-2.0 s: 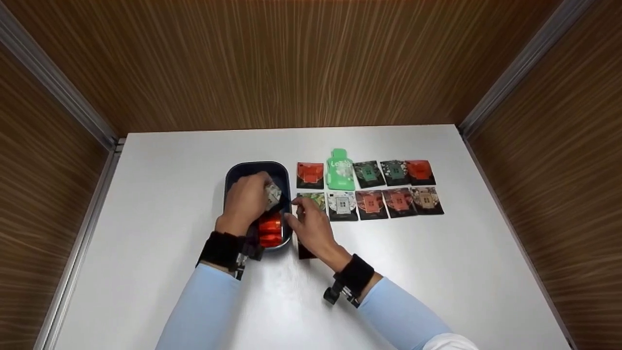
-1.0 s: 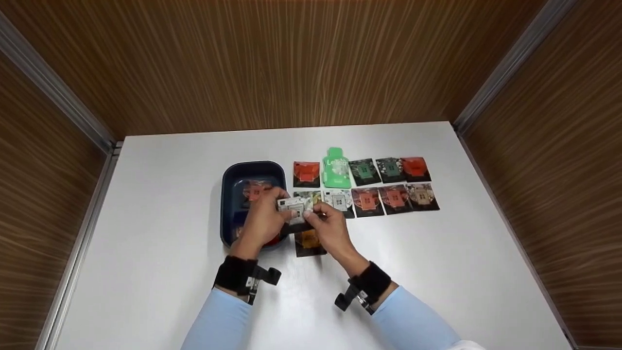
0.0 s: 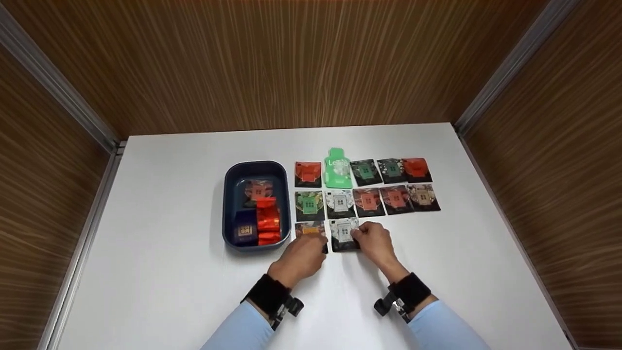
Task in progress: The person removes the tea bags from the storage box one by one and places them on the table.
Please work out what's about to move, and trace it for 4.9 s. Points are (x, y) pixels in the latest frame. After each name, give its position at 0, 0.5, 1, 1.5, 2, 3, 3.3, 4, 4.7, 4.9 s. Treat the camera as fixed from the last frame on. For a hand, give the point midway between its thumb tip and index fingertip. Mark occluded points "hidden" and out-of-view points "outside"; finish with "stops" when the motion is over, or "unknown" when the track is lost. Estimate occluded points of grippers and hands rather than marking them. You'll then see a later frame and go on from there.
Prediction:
salmon-red and black tea bag: (259, 191) (259, 191) (259, 191) (259, 191) (259, 191) (261, 186) (266, 189) (282, 184) (319, 217) (336, 224)
left hand: (329, 249) (329, 257) (330, 246) (309, 204) (262, 203) (271, 190) (261, 177) (278, 187) (314, 222) (325, 231)
right hand: (359, 231) (357, 232) (358, 225) (325, 211) (303, 208) (305, 217) (306, 217) (307, 196) (332, 214) (349, 219)

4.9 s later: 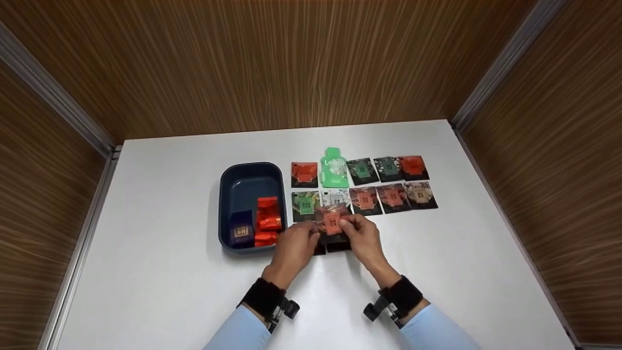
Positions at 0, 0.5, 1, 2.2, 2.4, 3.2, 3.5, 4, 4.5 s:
salmon-red and black tea bag: (331, 224) (369, 233) stops
shiny red tea packet: (268, 214) (268, 214) (268, 214) (268, 214) (268, 214) (269, 203) (268, 201) (267, 196) (281, 195)
left hand: (322, 231) (340, 246) (342, 250) (290, 195) (273, 192) (272, 202) (266, 191) (271, 188) (286, 187)
right hand: (346, 218) (383, 229) (386, 228) (318, 204) (296, 203) (284, 214) (284, 212) (287, 197) (297, 193)

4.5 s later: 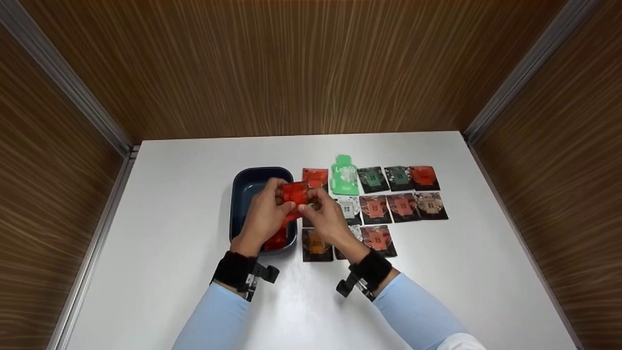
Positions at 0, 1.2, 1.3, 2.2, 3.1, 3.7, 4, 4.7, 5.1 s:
shiny red tea packet: (294, 199) (401, 232) (406, 235) (407, 240) stops
shiny red tea packet: (276, 238) (276, 238) (276, 238) (276, 238) (276, 238) (284, 238) (284, 226) (283, 199) (292, 202)
left hand: (297, 192) (349, 245) (348, 245) (340, 229) (279, 211) (287, 216) (286, 217) (284, 200) (295, 201)
right hand: (308, 199) (413, 231) (419, 234) (421, 229) (313, 208) (303, 216) (304, 218) (303, 212) (307, 197)

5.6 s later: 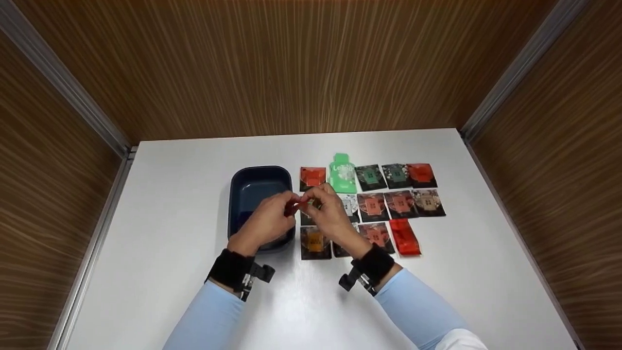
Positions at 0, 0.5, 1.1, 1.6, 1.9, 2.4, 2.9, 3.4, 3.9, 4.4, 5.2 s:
shiny red tea packet: (296, 204) (304, 198) (331, 208) (394, 219) (433, 227) (428, 236) (426, 235) (432, 238) stops
dark purple tea packet: (250, 227) (250, 227) (250, 227) (250, 227) (250, 227) (250, 227) (250, 227) (250, 227) hidden hidden (296, 223)
left hand: (302, 208) (305, 196) (327, 211) (334, 226) (334, 231) (333, 234) (319, 222) (267, 204) (264, 221) (265, 231) (297, 214)
right hand: (305, 202) (312, 200) (341, 212) (407, 221) (447, 228) (443, 237) (444, 236) (400, 209) (314, 223) (310, 232) (299, 219)

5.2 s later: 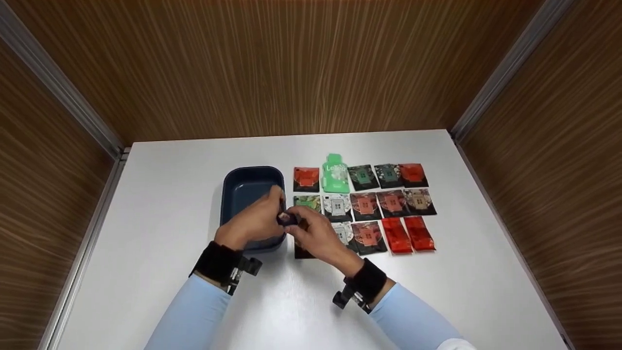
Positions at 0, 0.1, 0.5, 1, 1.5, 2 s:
dark purple tea packet: (288, 219) (294, 217) (298, 214) (322, 214) (424, 221) (444, 230)
left hand: (290, 212) (292, 209) (298, 200) (313, 206) (306, 219) (294, 222)
right hand: (292, 217) (296, 217) (312, 217) (339, 217) (440, 225) (459, 233)

